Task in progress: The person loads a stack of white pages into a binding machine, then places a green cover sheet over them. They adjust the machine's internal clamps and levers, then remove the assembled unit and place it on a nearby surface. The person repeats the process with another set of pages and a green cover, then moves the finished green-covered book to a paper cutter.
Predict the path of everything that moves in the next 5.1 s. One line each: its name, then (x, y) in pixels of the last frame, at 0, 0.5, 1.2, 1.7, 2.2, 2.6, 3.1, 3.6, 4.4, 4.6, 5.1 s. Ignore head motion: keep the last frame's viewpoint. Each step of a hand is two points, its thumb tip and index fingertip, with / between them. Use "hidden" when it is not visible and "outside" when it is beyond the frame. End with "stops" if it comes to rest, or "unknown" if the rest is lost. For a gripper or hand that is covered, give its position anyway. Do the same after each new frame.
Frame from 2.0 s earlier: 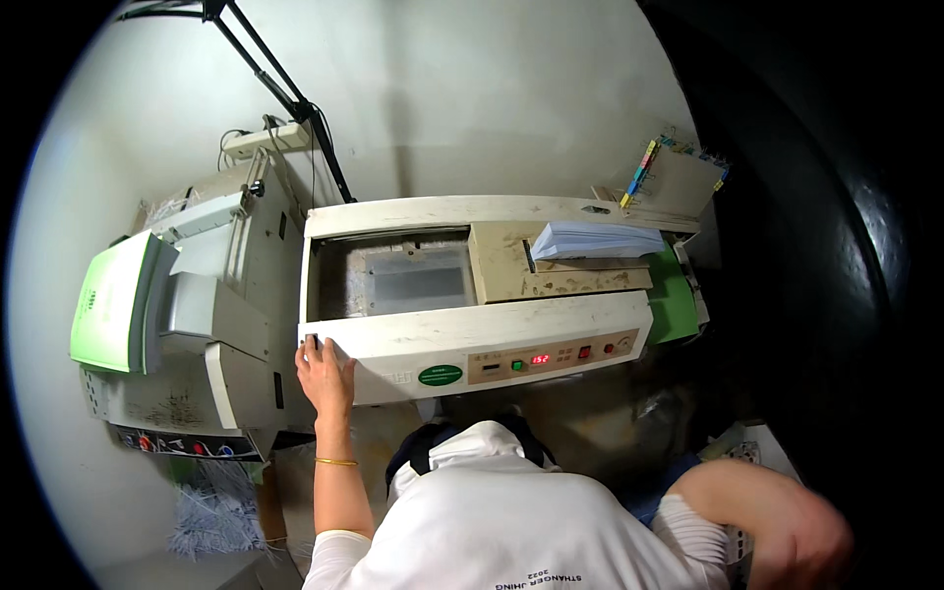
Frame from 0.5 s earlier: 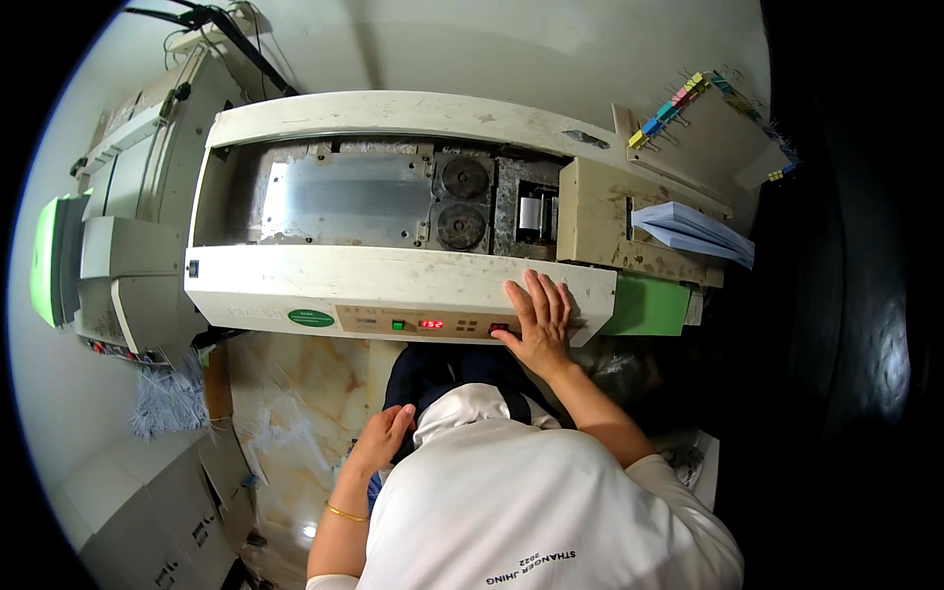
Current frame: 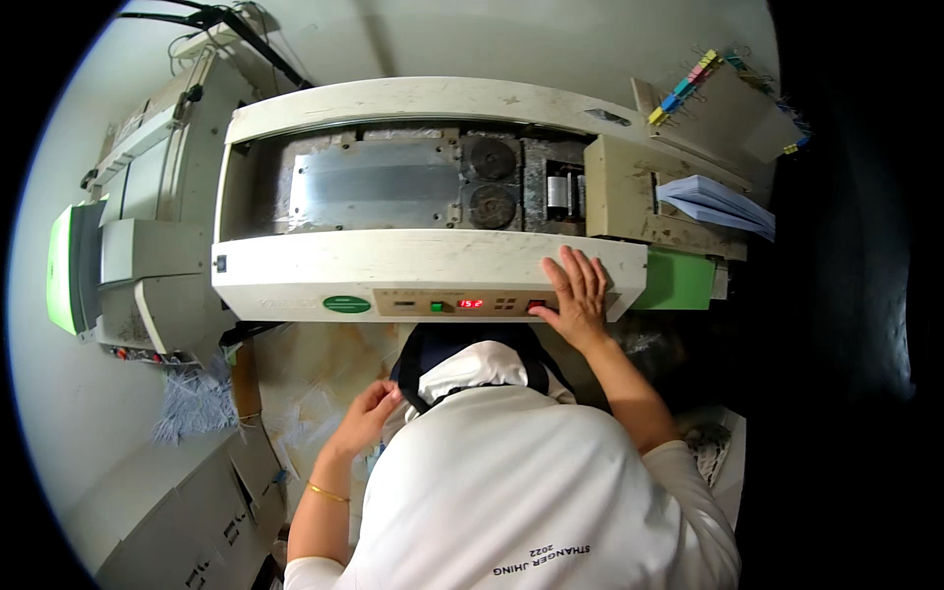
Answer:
left hand: (397, 391)/(402, 394) (384, 389)/(384, 375) (637, 240)/(650, 201) (712, 212)/(692, 155) (706, 219)/(697, 194) (718, 216)/(704, 197) (716, 218)/(701, 199) (712, 216)/(697, 196) (711, 212)/(695, 193) (715, 217)/(698, 196) (711, 219)/(696, 190)
right hand: (536, 310)/(548, 261) (534, 318)/(548, 265) (742, 233)/(742, 192) (767, 223)/(768, 212) (785, 235)/(763, 219) (785, 225)/(767, 218) (724, 210)/(724, 203) (765, 200)/(768, 184) (747, 206)/(766, 192) (780, 248)/(778, 246) (787, 232)/(761, 221)

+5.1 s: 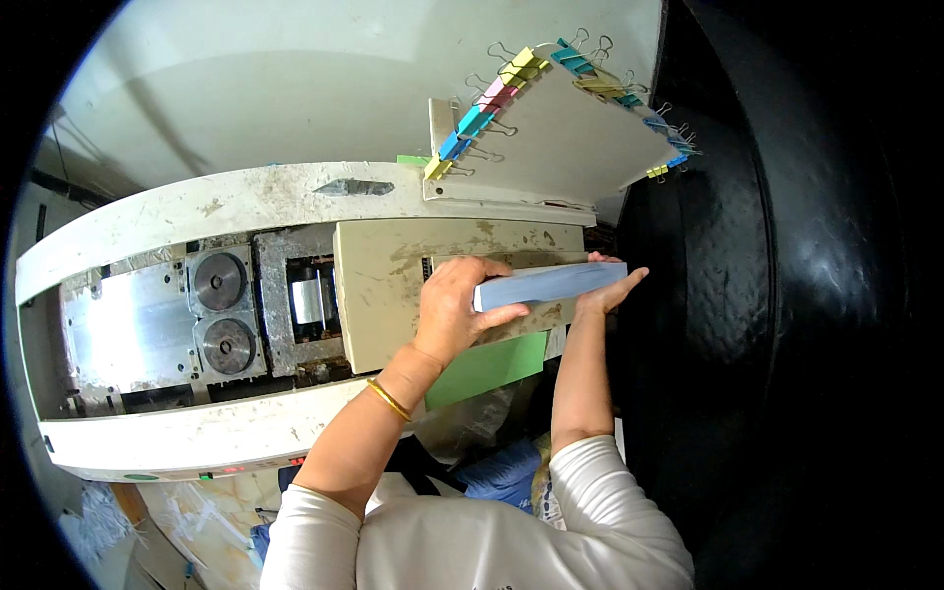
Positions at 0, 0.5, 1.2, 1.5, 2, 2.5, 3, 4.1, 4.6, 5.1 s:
stack of white pages: (550, 285) (558, 284) (567, 279) (567, 278) (567, 279) (565, 278) (567, 278) (566, 279) (559, 281) (517, 281)
left hand: (522, 312)/(498, 271) (533, 305)/(505, 281) (532, 294)/(510, 278) (532, 297)/(509, 280) (532, 296)/(510, 279) (531, 296)/(509, 279) (531, 295)/(509, 278) (530, 295)/(510, 277) (524, 295)/(501, 278) (514, 301)/(486, 255)
right hand: (649, 275)/(611, 265) (645, 269)/(617, 266) (643, 262)/(621, 265) (644, 262)/(621, 264) (643, 262)/(620, 264) (642, 262)/(620, 263) (642, 261)/(620, 262) (642, 262)/(619, 263) (633, 264)/(612, 262) (543, 294)/(539, 248)

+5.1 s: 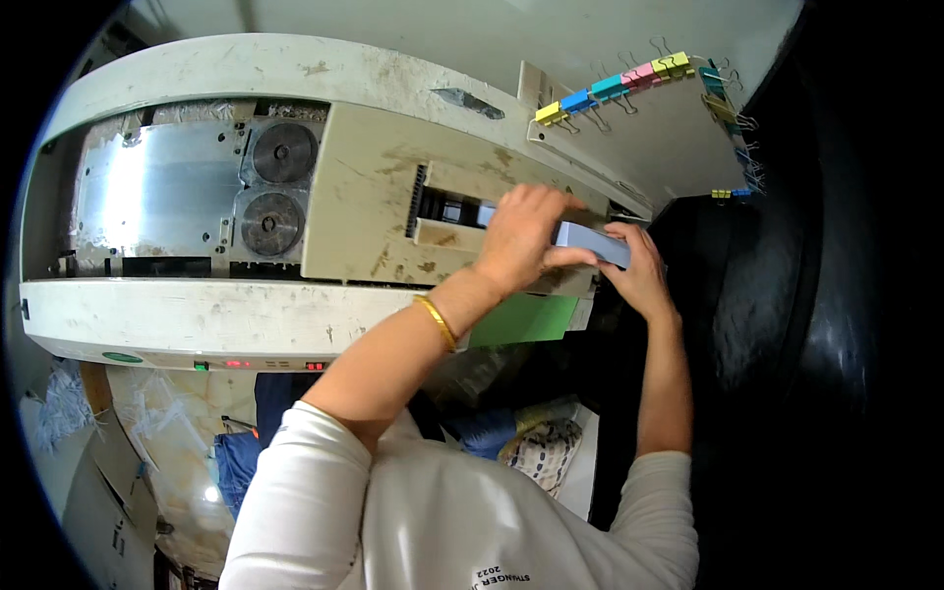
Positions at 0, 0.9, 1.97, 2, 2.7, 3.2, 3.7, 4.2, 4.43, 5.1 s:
stack of white pages: (587, 242) (555, 226) (610, 378) (608, 377) (509, 269) (376, 355) (359, 352) hidden hidden hidden
green cover sheet: (539, 301) (540, 283) (549, 348) (539, 346) (446, 24) (319, 283) (343, 238) (282, 77) (131, 159) (88, 227)
left hand: (589, 257)/(575, 207) (293, 327)/(294, 307) (471, 256)/(493, 254) (461, 254)/(486, 252) (181, 351)/(177, 289) (161, 409)/(143, 388) (155, 395)/(145, 379) (73, 331)/(74, 318) (65, 361)/(68, 349) (129, 257)/(125, 249)
right hand: (598, 264)/(609, 220) (606, 259)/(602, 228) (687, 408)/(696, 379) (687, 409)/(699, 379) (615, 187)/(588, 157) (606, 208)/(574, 171) (578, 179)/(542, 147) (377, 37)/(352, 37) (141, 49)/(155, 59) (96, 108)/(115, 80)

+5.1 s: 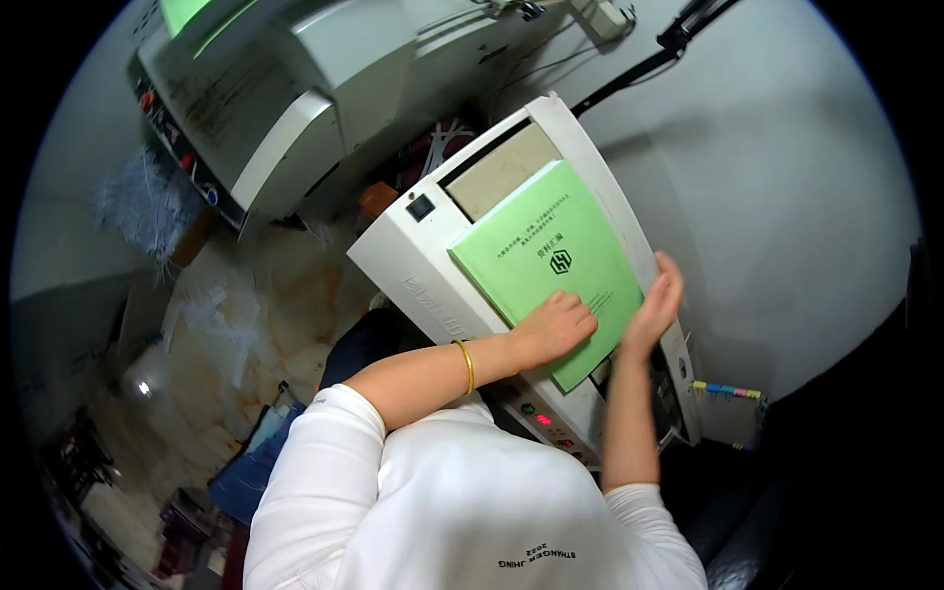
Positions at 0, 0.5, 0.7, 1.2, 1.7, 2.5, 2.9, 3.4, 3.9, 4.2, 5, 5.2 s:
left hand: (580, 336)/(583, 330) (524, 235)/(533, 225) (524, 232)/(531, 220) (506, 216)/(525, 216) (560, 289)/(566, 285) (495, 208)/(510, 209) (505, 203)/(517, 198) (506, 214)/(514, 209) (531, 316)/(536, 308) (553, 290)/(552, 288) (598, 246)/(595, 243) (591, 246)/(595, 242)
right hand: (663, 275)/(661, 258) (546, 287)/(574, 266) (509, 267)/(539, 238) (547, 336)/(585, 309) (547, 328)/(578, 304) (540, 338)/(584, 321) (552, 336)/(595, 318) (637, 415)/(638, 403) (686, 366)/(682, 353) (660, 265)/(644, 260) (582, 202)/(567, 210) (584, 200)/(567, 206)

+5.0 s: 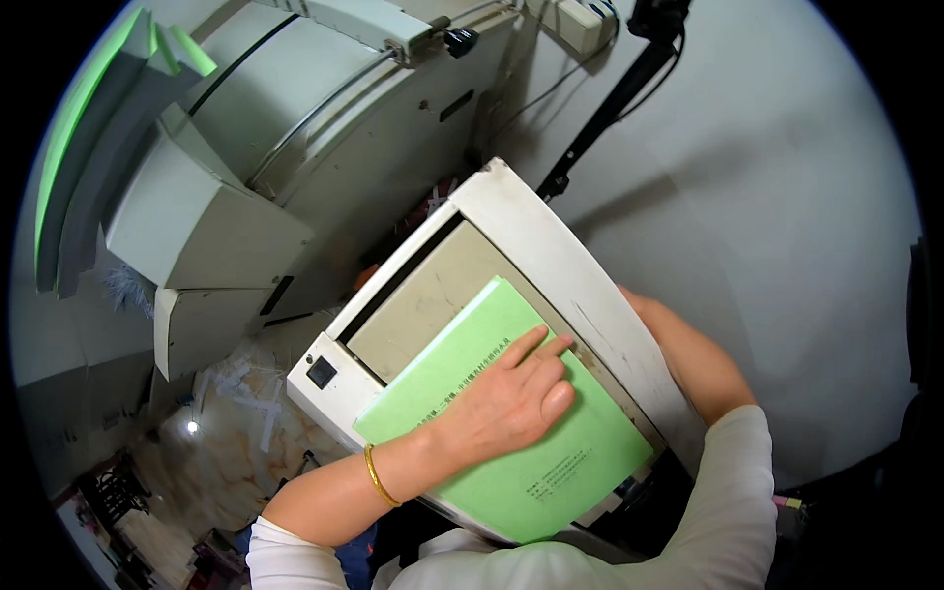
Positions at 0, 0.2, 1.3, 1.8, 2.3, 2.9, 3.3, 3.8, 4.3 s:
left hand: (556, 393)/(547, 394) (550, 389)/(552, 386) (509, 341)/(509, 337) (608, 574)/(610, 570) (606, 565)/(615, 566) (612, 568)/(614, 565) (610, 556)/(613, 553) (625, 555)/(618, 555) (656, 496)/(656, 495)
right hand: (577, 285)/(563, 293) (580, 281)/(564, 287) (724, 510)/(726, 498) (654, 500)/(657, 498) (654, 499)/(656, 495) (647, 500)/(650, 499) (654, 496)/(659, 495) (658, 476)/(660, 478) (686, 541)/(690, 534)

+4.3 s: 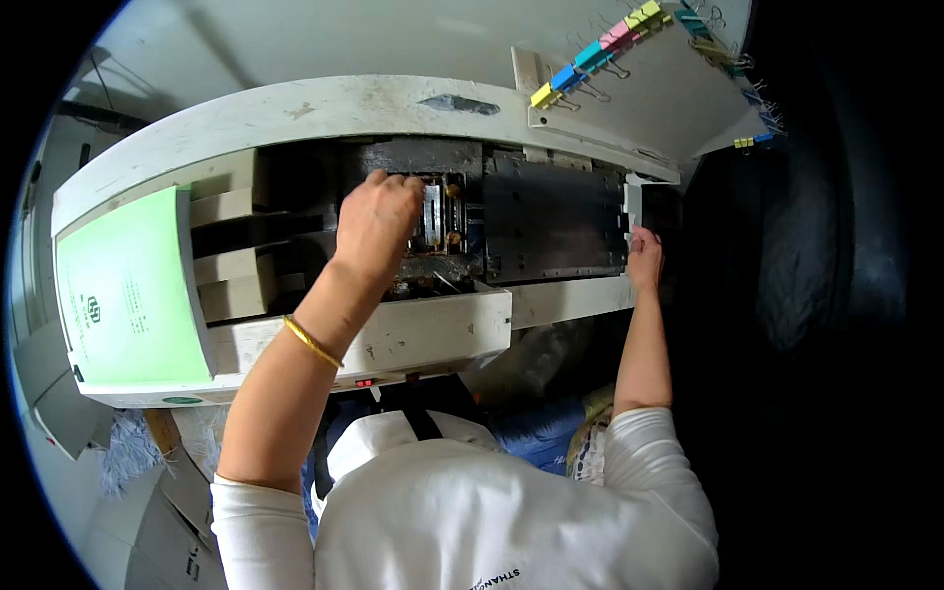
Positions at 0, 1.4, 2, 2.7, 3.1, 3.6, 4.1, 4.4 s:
small metal blade: (459, 105) (459, 105) (459, 105) (463, 105) (437, 201) (427, 326) (477, 356) (528, 292)
left hand: (411, 205)/(408, 203) (385, 330)/(387, 322) (326, 340)/(322, 334) (338, 324)/(336, 320) (386, 291)/(359, 248) (435, 326)/(430, 322) (441, 332)/(441, 333) (283, 280)/(299, 273)
right hand: (635, 236)/(632, 225) (497, 194)/(498, 190) (415, 191)/(417, 192) (470, 114)/(476, 101) (436, 214)/(455, 205) (437, 347)/(446, 337) (478, 362)/(488, 354) (523, 294)/(528, 288)

